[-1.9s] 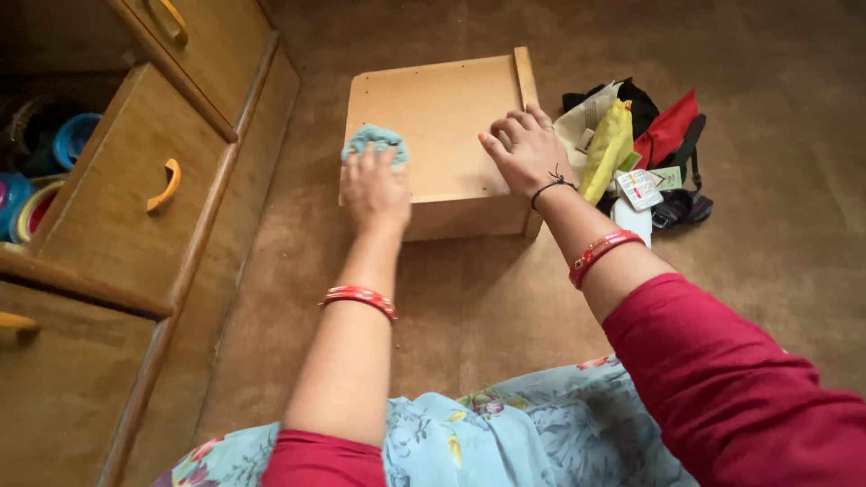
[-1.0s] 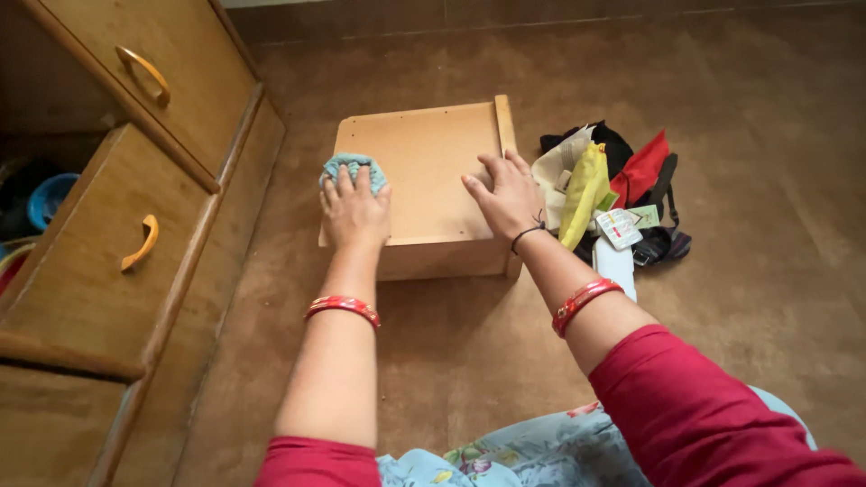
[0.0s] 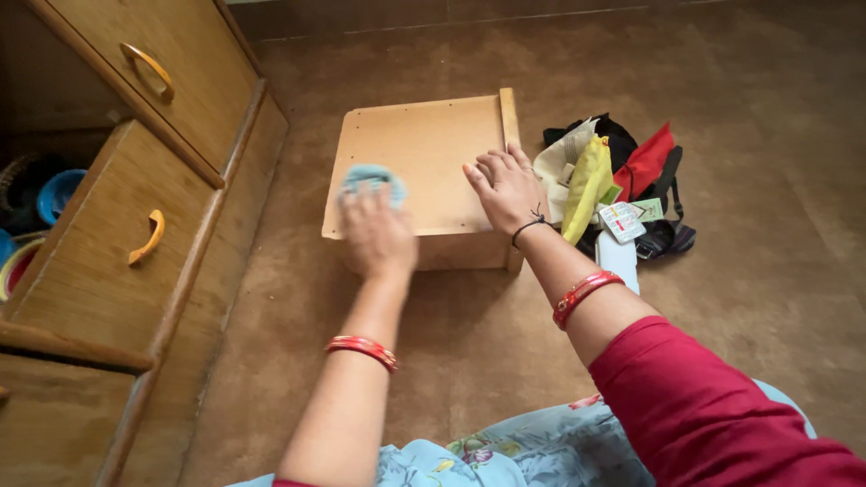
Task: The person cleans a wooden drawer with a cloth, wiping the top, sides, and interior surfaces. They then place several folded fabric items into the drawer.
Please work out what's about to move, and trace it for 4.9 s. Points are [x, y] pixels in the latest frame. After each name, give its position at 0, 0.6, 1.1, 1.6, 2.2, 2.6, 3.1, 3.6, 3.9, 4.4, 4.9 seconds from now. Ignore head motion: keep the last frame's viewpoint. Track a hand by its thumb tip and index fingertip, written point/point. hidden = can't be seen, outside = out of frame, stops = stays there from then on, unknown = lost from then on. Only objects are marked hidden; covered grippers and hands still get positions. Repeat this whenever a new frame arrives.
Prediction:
light wooden drawer: [426, 183] [424, 182] [423, 194] [419, 198] [423, 197] [418, 203] [419, 187] [411, 175] [410, 172] [414, 187] [412, 187]
light blue cleaning cloth: [372, 184] [382, 145] [331, 191] [322, 200] [319, 163] [299, 139] [255, 114] [270, 136] [277, 121] [273, 116] [378, 91]
left hand: [404, 208]/[381, 184] [412, 163]/[392, 142] [347, 201]/[320, 185] [344, 212]/[308, 193] [327, 187]/[317, 155] [298, 144]/[296, 143] [268, 128]/[240, 116] [284, 146]/[250, 126] [284, 134]/[264, 114] [291, 123]/[287, 105] [389, 98]/[394, 77]
right hand: [468, 170]/[480, 159] [467, 172]/[489, 148] [483, 181]/[513, 161] [505, 256]/[485, 187] [510, 179]/[492, 152] [507, 140]/[492, 128] [501, 112]/[499, 92] [504, 109]/[501, 69] [504, 99]/[500, 60] [493, 117]/[488, 82] [498, 121]/[496, 75]

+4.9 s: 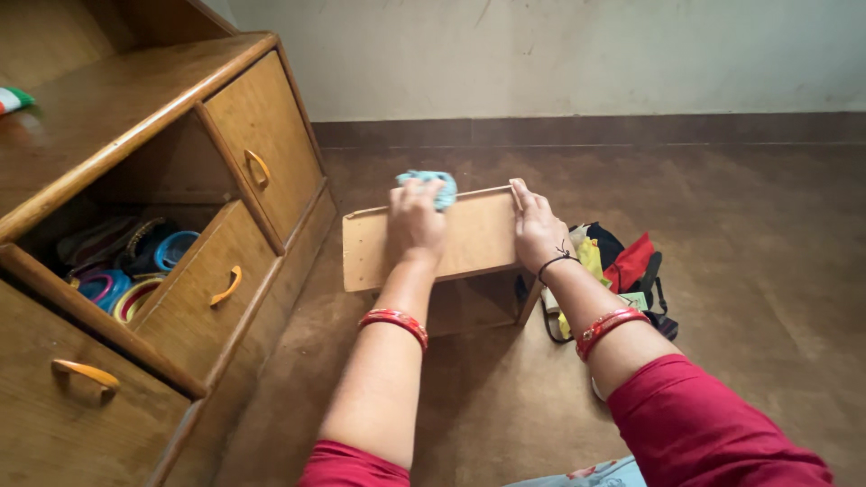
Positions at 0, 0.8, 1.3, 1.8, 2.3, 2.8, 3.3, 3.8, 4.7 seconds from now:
light blue cleaning cloth: [429, 187] [481, 207] [406, 198] [414, 209] [491, 204] [422, 200] [427, 227] [494, 202] [504, 176]
left hand: [436, 193]/[441, 178] [504, 252]/[504, 230] [444, 212]/[426, 199] [424, 232]/[422, 211] [503, 232]/[502, 204] [452, 214]/[428, 205] [435, 252]/[426, 239] [507, 240]/[494, 209] [507, 195]/[504, 173]
right hand: [518, 213]/[517, 181] [510, 205]/[515, 182] [508, 195]/[516, 177] [506, 190]/[517, 176] [509, 188]/[516, 177] [508, 189]/[515, 177] [494, 203]/[514, 174] [507, 197]/[512, 175] [513, 187]/[518, 174]

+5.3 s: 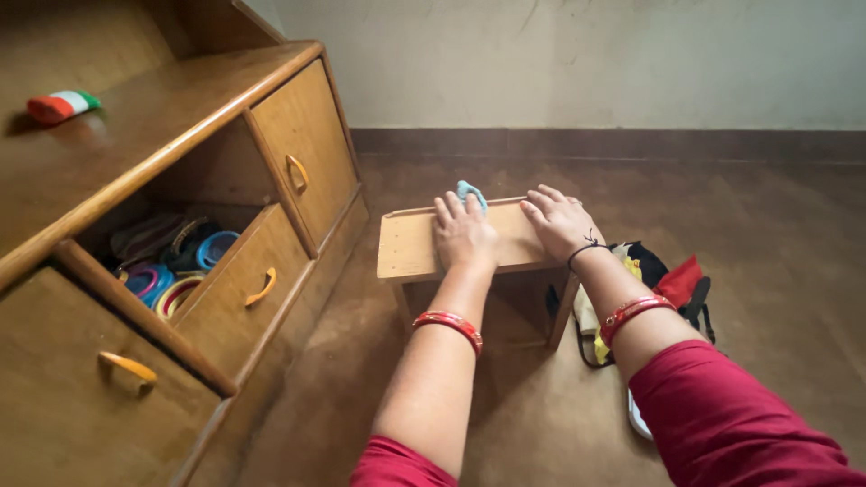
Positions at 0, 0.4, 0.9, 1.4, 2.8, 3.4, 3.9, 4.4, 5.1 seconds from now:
light blue cleaning cloth: [470, 195] [497, 189] [516, 212] [477, 189] [531, 213] [524, 179] [457, 247] [486, 229] [509, 193]
left hand: [482, 215]/[465, 188] [500, 204]/[489, 187] [512, 236]/[511, 220] [487, 213]/[479, 186] [540, 236]/[539, 218] [539, 206]/[528, 186] [537, 227]/[542, 216] [515, 230]/[525, 226] [504, 219]/[502, 175]
right hand: [526, 205]/[531, 191] [524, 198]/[526, 196] [527, 189]/[532, 201] [527, 185]/[536, 206] [538, 176]/[539, 178] [530, 179]/[536, 167] [524, 185]/[541, 167] [521, 190]/[532, 178] [518, 208]/[518, 197]

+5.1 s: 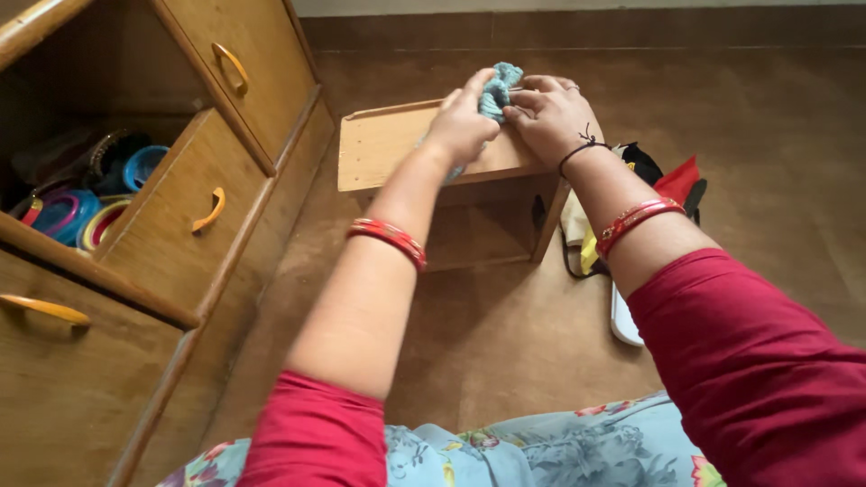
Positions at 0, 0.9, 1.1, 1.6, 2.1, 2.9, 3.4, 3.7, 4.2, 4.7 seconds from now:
light blue cleaning cloth: [498, 92] [481, 110] [424, 115] [474, 121] [402, 111] [376, 116] [469, 109] [408, 107] [456, 105] [364, 109]
left hand: [492, 124]/[490, 69] [501, 125]/[477, 123] [426, 126]/[416, 102] [499, 123]/[504, 94] [426, 107]/[425, 101] [412, 128]/[395, 111] [494, 127]/[491, 114] [427, 119]/[417, 103] [487, 126]/[488, 101] [400, 123]/[390, 105]
right hand: [509, 110]/[509, 98] [504, 129]/[505, 101] [492, 137]/[492, 79] [510, 124]/[506, 89] [503, 131]/[497, 108] [501, 126]/[496, 104] [500, 118]/[501, 104] [484, 129]/[502, 101] [493, 126]/[504, 99] [481, 131]/[501, 99]

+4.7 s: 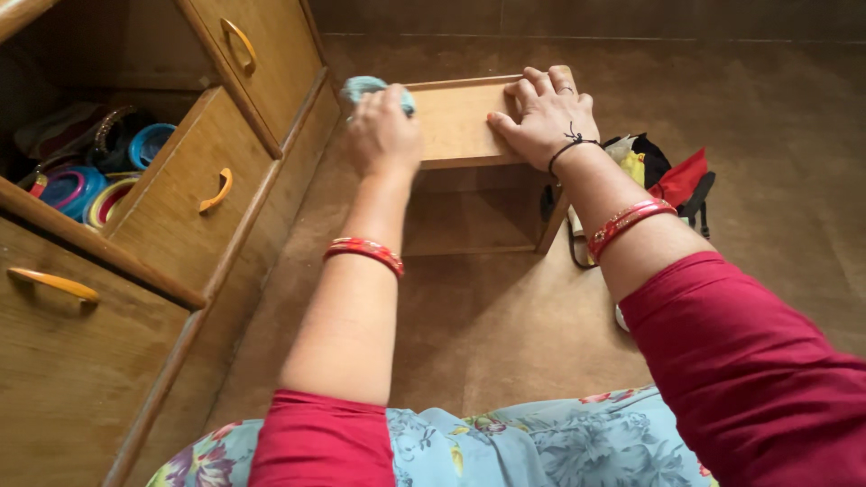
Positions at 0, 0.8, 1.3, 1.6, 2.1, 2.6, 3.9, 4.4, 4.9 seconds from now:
light wooden drawer: [460, 161] [458, 163] [460, 163] [464, 166] [473, 165] [495, 163] [478, 154] [477, 163] [477, 166]
light blue cleaning cloth: [374, 93] [360, 106] [405, 93] [370, 106] [374, 87] [463, 19] [369, 98] [379, 98] [390, 100]
left hand: [410, 109]/[400, 90] [397, 127]/[384, 107] [425, 107]/[425, 100] [385, 119]/[354, 97] [394, 112]/[379, 94] [475, 35]/[442, 21] [366, 107]/[357, 97] [372, 104]/[360, 92] [379, 109]/[370, 93]
right hand: [492, 120]/[513, 87] [502, 115]/[512, 90] [509, 116]/[512, 90] [506, 118]/[513, 94] [523, 120]/[529, 99] [503, 144]/[499, 61] [547, 131]/[560, 68] [545, 150]/[565, 77] [523, 79]/[549, 30]

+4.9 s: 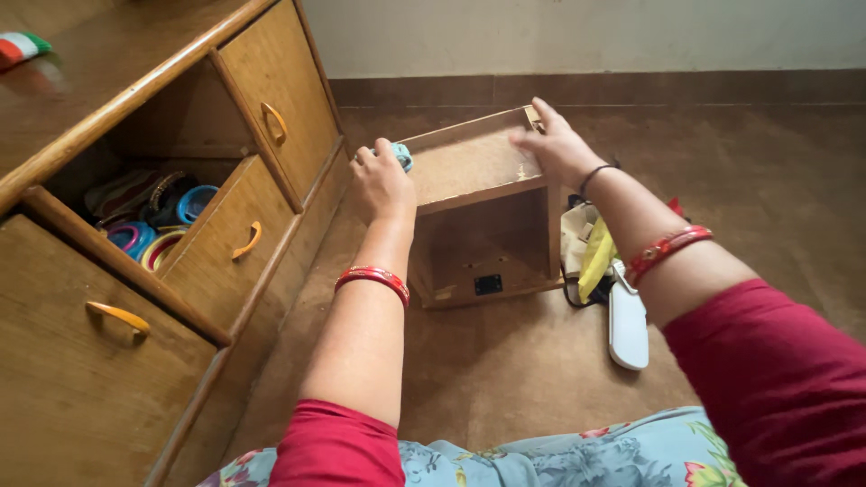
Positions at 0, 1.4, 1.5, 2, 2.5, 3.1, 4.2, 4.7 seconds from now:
light wooden drawer: [476, 210] [489, 204] [487, 204] [468, 208] [467, 207] [464, 209] [462, 203] [459, 203]
light blue cleaning cloth: [399, 156] [455, 133] [449, 135] [458, 131] [427, 126] [518, 139] [417, 130] [418, 149]
left hand: [390, 163]/[382, 150] [463, 153]/[465, 127] [453, 146]/[452, 125] [456, 138]/[458, 114] [431, 131]/[430, 125] [515, 140]/[525, 132] [435, 145]/[441, 125] [415, 162]/[420, 148]
right hand: [513, 136]/[534, 96] [563, 150]/[566, 117] [560, 150]/[563, 116] [526, 146]/[526, 114] [525, 144]/[525, 113] [531, 117]/[520, 112] [522, 149]/[521, 109] [516, 146]/[516, 104]

